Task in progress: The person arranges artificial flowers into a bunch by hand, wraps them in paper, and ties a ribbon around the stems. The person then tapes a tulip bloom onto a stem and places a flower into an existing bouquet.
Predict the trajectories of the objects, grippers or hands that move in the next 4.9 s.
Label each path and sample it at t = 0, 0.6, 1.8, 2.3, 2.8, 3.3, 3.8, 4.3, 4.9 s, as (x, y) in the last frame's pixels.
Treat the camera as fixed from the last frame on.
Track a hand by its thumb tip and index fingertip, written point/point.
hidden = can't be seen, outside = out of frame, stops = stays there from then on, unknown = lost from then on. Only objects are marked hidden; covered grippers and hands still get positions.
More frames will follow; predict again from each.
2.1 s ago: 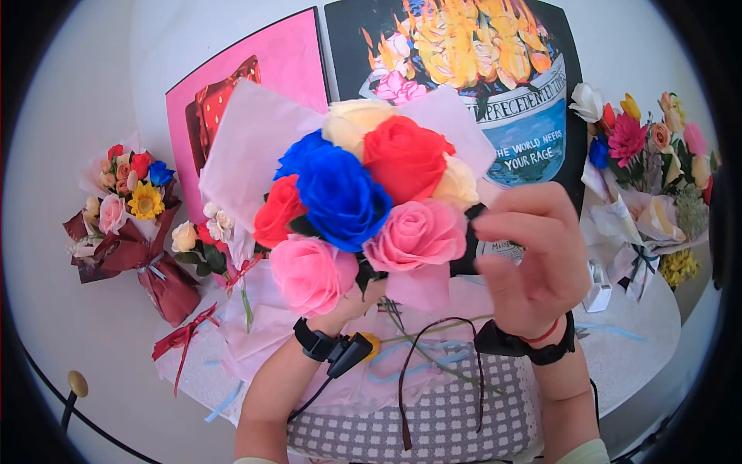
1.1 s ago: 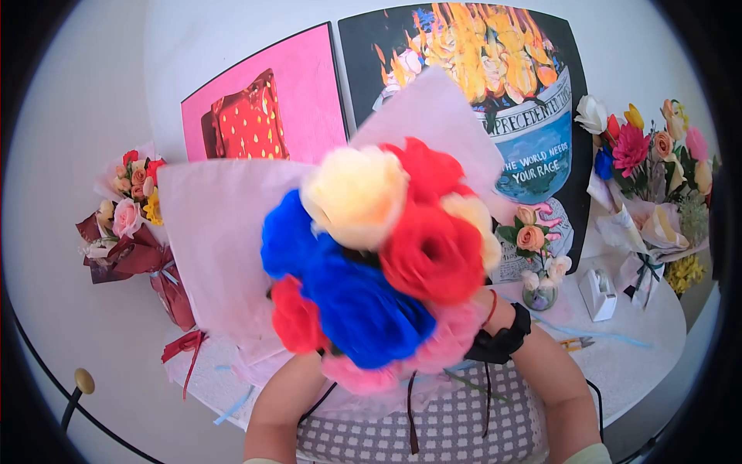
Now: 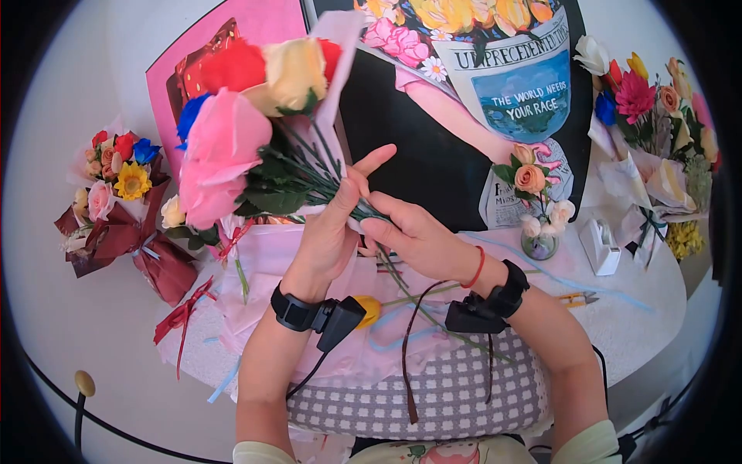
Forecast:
rose bouquet in pink paper: (282, 148) (290, 153) (310, 146) (352, 121) (302, 123) (263, 133) (290, 143) (301, 124) (309, 143)
brown ribbon: hidden hidden hidden hidden hidden (398, 261) (410, 233) (463, 216) (422, 314)
left hand: (339, 173)/(364, 195) (345, 193)/(395, 193) (371, 196)/(397, 180) (399, 196)/(407, 179) (363, 172)/(380, 183) (298, 152)/(313, 173) (317, 158)/(328, 183) (332, 161)/(338, 195) (336, 167)/(350, 183)
right hand: (366, 229)/(352, 199) (370, 221)/(360, 253) (363, 229)/(362, 199) (382, 211)/(381, 193) (385, 227)/(391, 204) (424, 261)/(423, 256) (468, 195)/(466, 195) (527, 96)/(511, 113) (439, 242)/(437, 243)

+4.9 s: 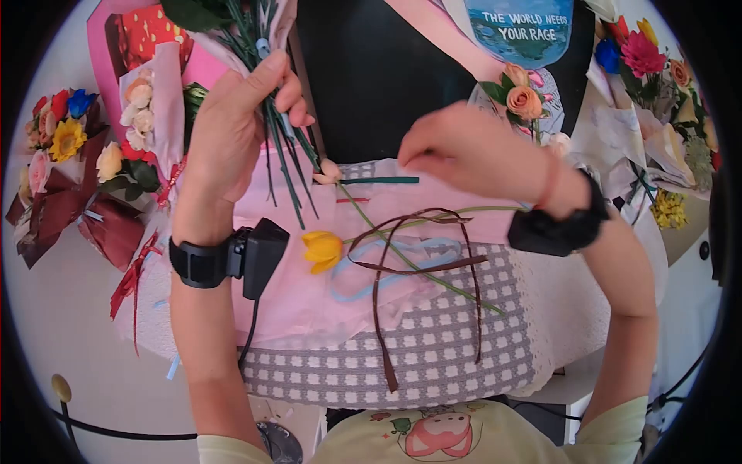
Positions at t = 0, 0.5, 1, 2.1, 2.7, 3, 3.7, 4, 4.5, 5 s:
rose bouquet in pink paper: (243, 23) (236, 12) (242, 5) (292, 41) (167, 22) (191, 29) (263, 11) outside (339, 12) (337, 14)
red ribbon: (354, 201) (363, 183) (432, 85) (418, 266) (411, 270) (411, 270) (422, 246) (416, 108) (311, 116) (333, 92)
left hand: (279, 52)/(299, 76) (271, 49)/(285, 85) (283, 53)/(291, 90) (318, 77)/(318, 115) (196, 43)/(218, 59) (214, 41)/(237, 61) (291, 56)/(300, 91) (312, 71)/(313, 103) (345, 104)/(361, 122) (353, 95)/(361, 127)
right hand: (420, 161)/(417, 163) (399, 162)/(400, 156) outside (414, 233)/(411, 219) (306, 221)/(316, 211) (301, 223)/(305, 213) (415, 241)/(420, 236) (417, 122)/(415, 121) (332, 111)/(334, 104) (356, 89)/(371, 92)

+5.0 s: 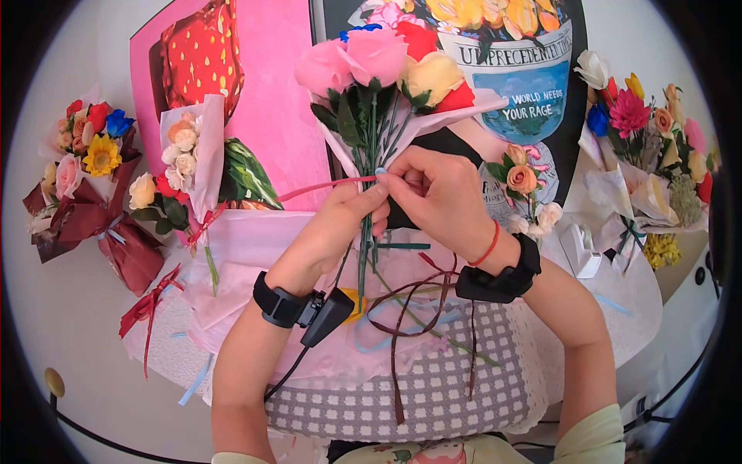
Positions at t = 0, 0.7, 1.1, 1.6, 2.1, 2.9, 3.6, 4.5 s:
rose bouquet in pink paper: (377, 110) (384, 112) (365, 96) (487, 144) (515, 174) (417, 100) (430, 116) (447, 117)
red ribbon: (371, 179) (375, 175) (395, 174) (422, 223) (433, 235) (443, 206) (452, 179) (410, 212)
left hand: (386, 182)/(390, 207) (384, 169)/(398, 198) (359, 150)/(378, 189) (449, 223)/(425, 275) (475, 253)/(450, 288) (379, 206)/(377, 191) (398, 186)/(401, 218) (407, 184)/(437, 212)
right hand: (391, 179)/(401, 182) (398, 178)/(400, 179) (417, 183)/(417, 190) (432, 223)/(432, 209) (382, 175)/(367, 180) (355, 194)/(346, 181) (417, 215)/(411, 197) (431, 153)/(422, 172)

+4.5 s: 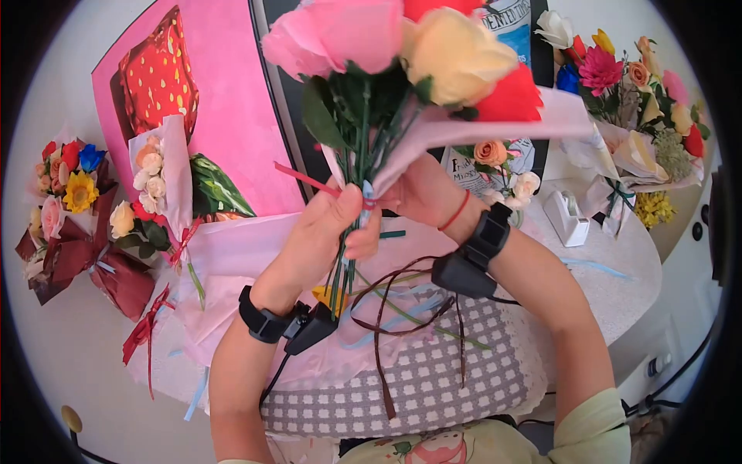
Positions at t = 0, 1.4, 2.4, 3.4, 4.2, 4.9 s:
rose bouquet in pink paper: (383, 99) (375, 111) (378, 103) (435, 109) (357, 81) (371, 86)
red ribbon: (365, 203) (307, 176) (369, 186) (391, 230) (277, 192) (343, 185)
left hand: (346, 176)/(389, 199) (361, 193)/(354, 176) (344, 173)/(371, 204) (384, 213)/(412, 196) (316, 177)/(302, 136) (327, 172)/(344, 150)
right hand: (383, 138)/(375, 160) (348, 206)/(348, 196) (439, 149)/(423, 198) (399, 167)/(374, 158) (354, 194)/(343, 172) (369, 178)/(357, 193)

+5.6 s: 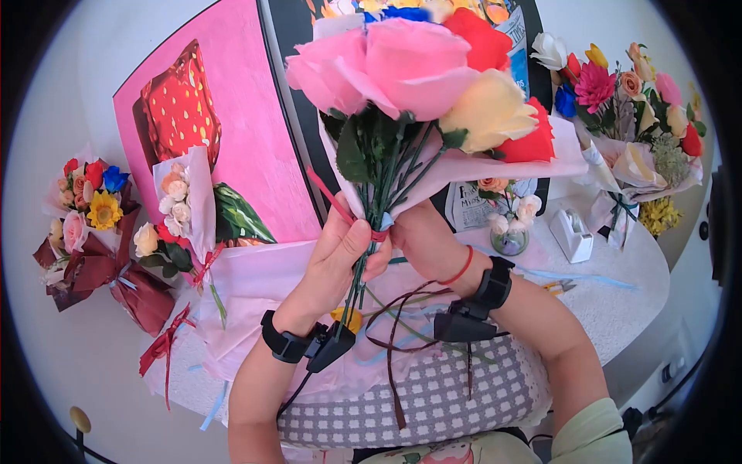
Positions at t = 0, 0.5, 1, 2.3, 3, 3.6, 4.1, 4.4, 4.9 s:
rose bouquet in pink paper: (400, 130) (412, 131) (383, 125) (405, 113) (344, 110) (366, 113) (351, 118) (348, 145) (345, 168)
red ribbon: (377, 234) (382, 230) (331, 202) (376, 238) (332, 211) (359, 212) (359, 210) (364, 222) (364, 236)
left hand: (363, 218)/(381, 191) (365, 214)/(388, 199) (353, 204)/(351, 178) (355, 220)/(392, 210) (301, 192)/(346, 200) (337, 199)/(359, 202) (340, 200)/(349, 197) (346, 216)/(358, 217) (366, 241)/(365, 236)
right hand: (379, 198)/(371, 209) (384, 184)/(374, 195) (374, 243)/(383, 248) (367, 191)/(357, 190) (379, 198)/(376, 201) (397, 184)/(389, 193) (375, 209)/(377, 208) (374, 220)/(377, 217) (379, 218)/(382, 225)

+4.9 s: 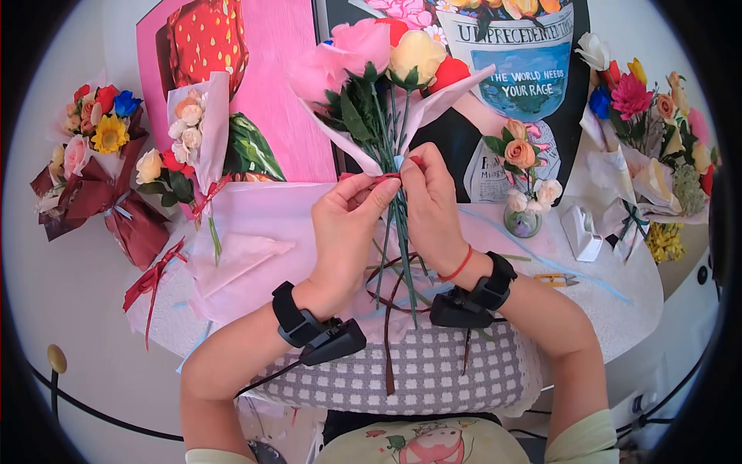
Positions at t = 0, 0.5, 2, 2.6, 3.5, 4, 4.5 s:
rose bouquet in pink paper: (383, 104) (372, 210) (374, 222) (378, 226) (377, 225) (380, 227) (384, 231)
red ribbon: (390, 177) (392, 272) (400, 274) (404, 282) (400, 282) (401, 286) (404, 289)
left hand: (392, 183)/(391, 178) (389, 280)/(389, 280) (363, 293)/(365, 291) (384, 298)/(384, 296) (391, 291)/(393, 286) (383, 297)/(385, 293) (382, 307)/(384, 304)
right hand: (409, 161)/(409, 171) (406, 259)/(409, 263) (416, 262)/(420, 262) (418, 280)/(426, 276) (408, 282)/(411, 279) (411, 281)/(414, 282) (417, 285)/(415, 282)

